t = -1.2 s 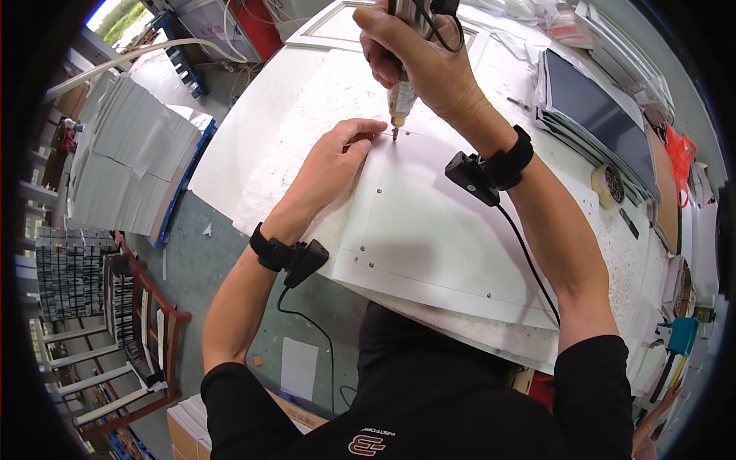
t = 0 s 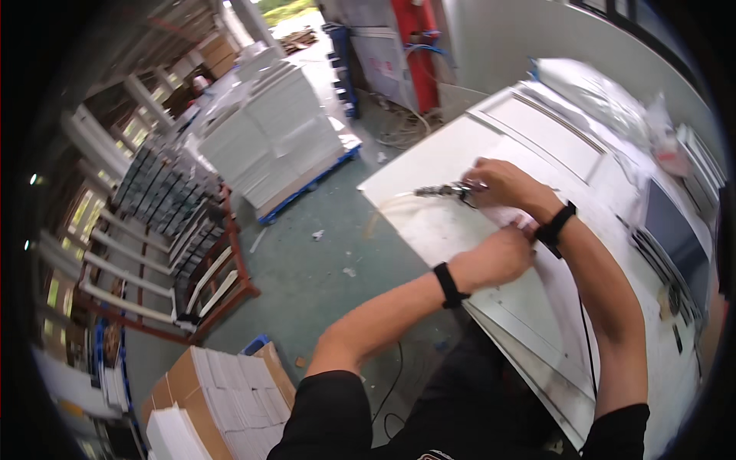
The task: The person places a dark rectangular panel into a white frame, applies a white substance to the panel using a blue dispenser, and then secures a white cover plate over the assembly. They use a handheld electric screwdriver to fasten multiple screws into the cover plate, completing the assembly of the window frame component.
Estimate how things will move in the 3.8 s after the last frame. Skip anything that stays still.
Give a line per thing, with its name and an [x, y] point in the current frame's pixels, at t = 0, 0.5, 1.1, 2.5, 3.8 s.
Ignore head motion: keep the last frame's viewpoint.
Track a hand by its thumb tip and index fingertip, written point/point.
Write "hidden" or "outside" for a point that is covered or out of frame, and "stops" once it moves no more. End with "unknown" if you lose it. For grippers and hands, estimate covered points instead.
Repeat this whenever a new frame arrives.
handheld electric screwdriver: [471, 189] [494, 190] stops
white frame assembly with cover plate: [541, 293] [541, 293] [541, 293] [541, 293] [586, 382]
left hand: [529, 259]/[524, 249] [574, 270]/[580, 256] [622, 309]/[625, 302] [632, 304]/[633, 296] [536, 351]/[555, 334]
right hand: [478, 197]/[468, 185] [671, 292]/[674, 279] [642, 417]/[645, 410] [645, 430]/[644, 424] outside

